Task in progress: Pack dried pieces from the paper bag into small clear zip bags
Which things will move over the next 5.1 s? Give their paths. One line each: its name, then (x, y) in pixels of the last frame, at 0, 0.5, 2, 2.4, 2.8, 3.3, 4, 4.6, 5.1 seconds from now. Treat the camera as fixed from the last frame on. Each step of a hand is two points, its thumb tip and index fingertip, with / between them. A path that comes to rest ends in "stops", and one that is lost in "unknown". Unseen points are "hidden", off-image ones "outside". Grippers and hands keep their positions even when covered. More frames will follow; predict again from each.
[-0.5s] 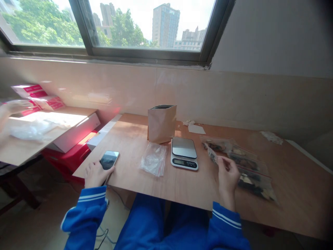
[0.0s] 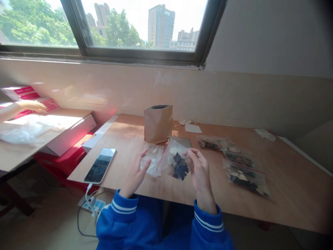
clear zip bag of dried pieces: (176, 162) (157, 161) (166, 156) (156, 147) (155, 149) stops
pinch of dark dried pieces: hidden hidden hidden hidden hidden (153, 148) (157, 141) (156, 99) (154, 106)
left hand: (147, 160)/(146, 151) (162, 164)/(159, 167) (158, 145)/(166, 144) (149, 143)/(160, 140) unknown
right hand: (189, 151)/(188, 153) (171, 156)/(173, 154) (182, 151)/(183, 149) (160, 145)/(156, 141) (149, 155)/(151, 147) (150, 154)/(150, 148) (152, 142)/(148, 140) (155, 97)/(150, 95) (152, 106)/(147, 104)

